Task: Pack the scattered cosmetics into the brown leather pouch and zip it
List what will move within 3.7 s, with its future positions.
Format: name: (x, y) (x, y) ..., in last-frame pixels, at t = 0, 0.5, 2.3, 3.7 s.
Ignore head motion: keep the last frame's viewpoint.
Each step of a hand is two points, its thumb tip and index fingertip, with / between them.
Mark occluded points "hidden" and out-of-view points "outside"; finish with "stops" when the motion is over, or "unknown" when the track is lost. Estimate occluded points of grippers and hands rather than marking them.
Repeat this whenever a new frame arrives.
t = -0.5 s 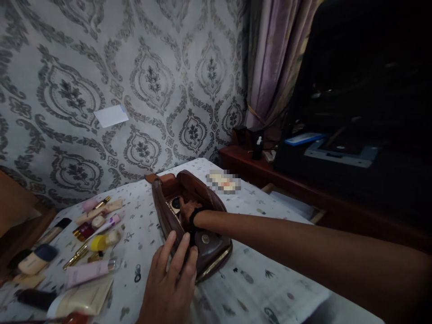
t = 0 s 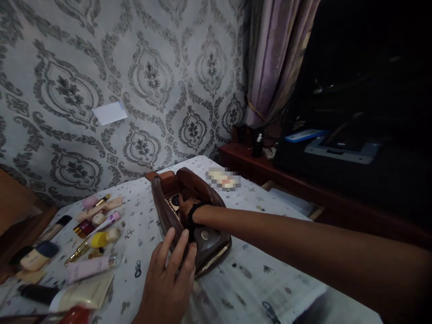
red jar with gold lid: (84, 229) (84, 229) (84, 229) (131, 257)
left hand: (186, 263)/(194, 246) (187, 265)/(196, 247) (92, 282)/(105, 272) (126, 271)/(124, 246)

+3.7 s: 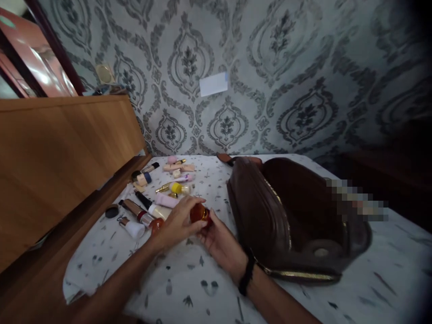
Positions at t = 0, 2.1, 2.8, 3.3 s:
red jar with gold lid: (199, 214) (199, 220) (199, 217) (253, 237)
left hand: (205, 221)/(205, 202) (204, 228)/(200, 210) (199, 225)/(192, 203) (251, 254)/(258, 229)
right hand: (207, 206)/(199, 209) (214, 208)/(203, 208) (204, 226)/(209, 211) (288, 264)/(281, 235)

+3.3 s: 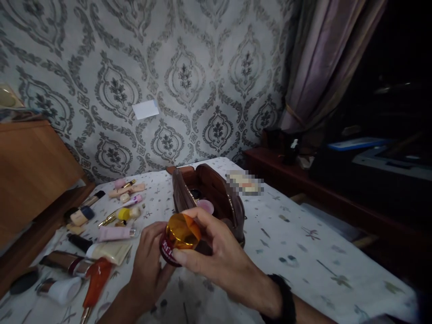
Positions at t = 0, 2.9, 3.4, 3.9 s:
red jar with gold lid: (180, 238) (170, 250) (164, 257) (180, 250)
left hand: (175, 253)/(174, 230) (214, 246)/(204, 231) unknown
right hand: (170, 251)/(175, 229) (179, 256)/(202, 233) (172, 264)/(170, 228) (184, 252)/(179, 214)

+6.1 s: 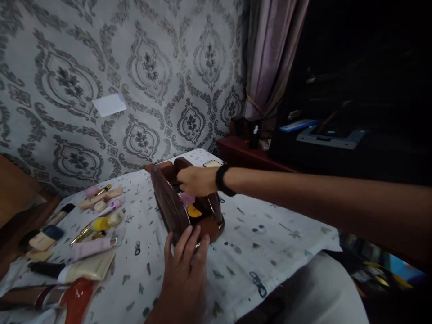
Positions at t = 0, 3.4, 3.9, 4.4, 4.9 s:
brown tube with silver cap: (32, 296) hidden (59, 236) (54, 239) (54, 239)
right hand: (180, 190)/(182, 194) (125, 286)/(116, 296) (122, 284)/(120, 295) (124, 280)/(122, 289) (127, 279)/(125, 290)

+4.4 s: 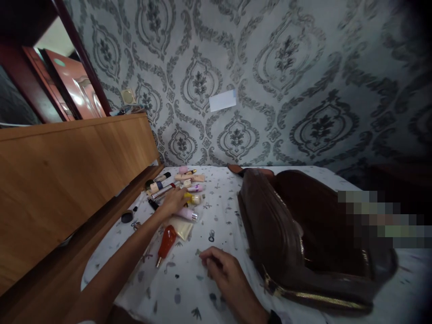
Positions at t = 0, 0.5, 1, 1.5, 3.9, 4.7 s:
pale pink round jar: (183, 170) (183, 170) (183, 170) (183, 170) (197, 176) (218, 227)
left hand: (187, 197)/(187, 194) (187, 194)/(185, 192) (186, 192)/(184, 191) (195, 195)/(192, 194) (200, 172)/(200, 170) unknown
right hand: (205, 258)/(200, 262) (207, 258)/(202, 265) (208, 259)/(201, 263) (206, 258)/(201, 264) (208, 248)/(206, 252) (217, 233)/(220, 220)

